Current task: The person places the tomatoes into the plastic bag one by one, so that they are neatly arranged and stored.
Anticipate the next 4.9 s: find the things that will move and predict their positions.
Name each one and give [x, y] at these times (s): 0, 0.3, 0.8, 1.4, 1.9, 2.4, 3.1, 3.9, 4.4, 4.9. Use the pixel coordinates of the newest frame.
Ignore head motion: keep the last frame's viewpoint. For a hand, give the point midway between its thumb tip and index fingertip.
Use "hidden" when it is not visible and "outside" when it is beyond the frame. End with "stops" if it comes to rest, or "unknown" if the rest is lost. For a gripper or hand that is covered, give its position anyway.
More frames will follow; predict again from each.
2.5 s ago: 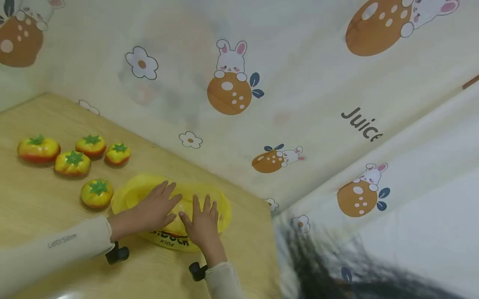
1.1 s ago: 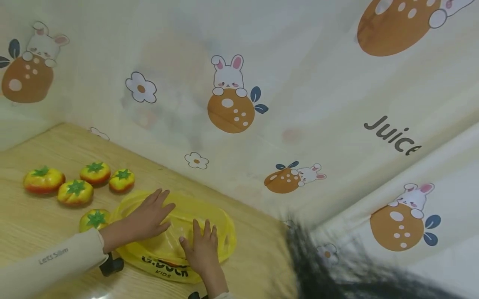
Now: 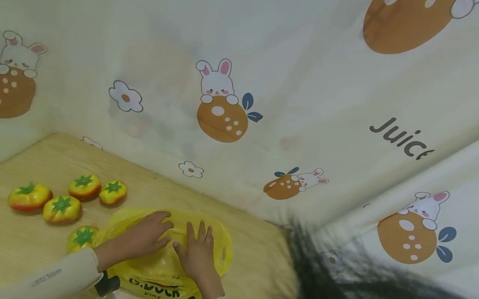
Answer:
left hand: [181, 231] [183, 228] [182, 230] [186, 236] [187, 240] [182, 241] [180, 244] [177, 250] [177, 251] [181, 247]

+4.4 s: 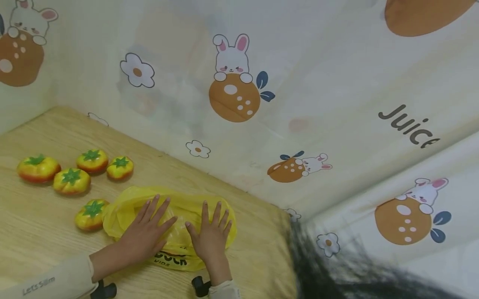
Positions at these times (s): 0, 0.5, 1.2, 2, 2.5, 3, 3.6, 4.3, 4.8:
left hand: [181, 228] [185, 224] [178, 217] [170, 217] [169, 221] [168, 222] [173, 219] [152, 187] [76, 159]

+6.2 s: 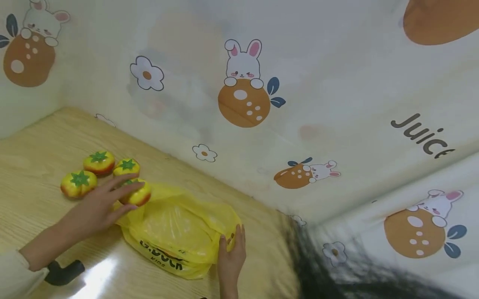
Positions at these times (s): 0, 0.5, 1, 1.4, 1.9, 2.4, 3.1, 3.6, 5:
yellow plastic bag: [178, 230] [179, 229] [178, 227] [178, 223] [180, 220] [181, 223] [177, 225] [172, 222] [178, 223]
yellow-red tomato: [133, 193] [163, 219] [168, 204] [167, 196] stops
yellow-red tomato: [79, 184] [79, 184] [79, 184] [79, 184] [79, 184] [79, 184] [82, 185] [83, 184] [160, 204]
left hand: [150, 194] [180, 219] [186, 205] [185, 197] [185, 199] [134, 200] [101, 184] [103, 183] [174, 207]

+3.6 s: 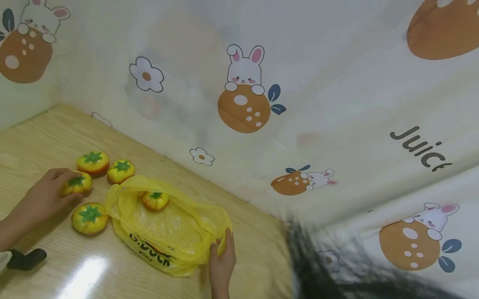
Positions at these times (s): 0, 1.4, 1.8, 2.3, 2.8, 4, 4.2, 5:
yellow-red tomato: [76, 184] [155, 208] [161, 212] [170, 213] [177, 210] [175, 202] [176, 205] [174, 207]
left hand: [97, 184] [169, 212] [177, 214] [187, 215] [194, 211] [188, 204] [187, 204] [114, 213]
right hand: [231, 232] [236, 232] [237, 234] [237, 236] [233, 237] [226, 242] stops

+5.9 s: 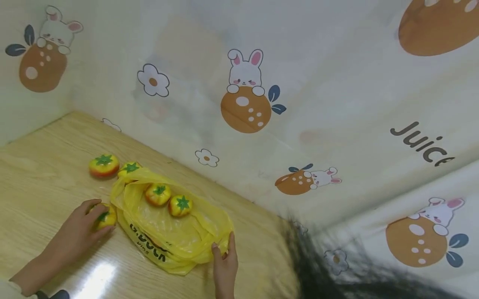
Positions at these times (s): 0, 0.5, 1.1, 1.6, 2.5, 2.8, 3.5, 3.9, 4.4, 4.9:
yellow-red tomato: [100, 217] [100, 208] [123, 194] [154, 197] [176, 209] [182, 212] [189, 216] [196, 219] [203, 220] [200, 222]
left hand: [124, 218] [122, 209] [143, 198] [171, 201] [195, 211] [201, 214] [208, 218] [215, 221] [222, 223] [218, 222]

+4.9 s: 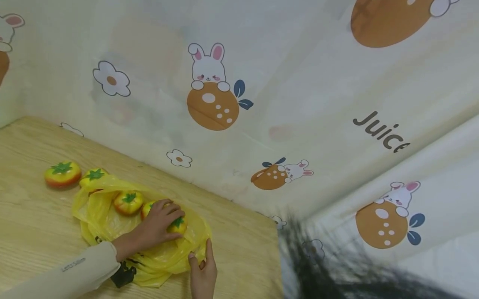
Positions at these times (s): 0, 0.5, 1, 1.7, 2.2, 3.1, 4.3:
left hand: [193, 224] [193, 225] [192, 225] [166, 220] [120, 201] [87, 172] [90, 181]
right hand: [210, 242] [211, 244] [213, 244] [217, 239] [218, 232] [216, 232] [210, 238]

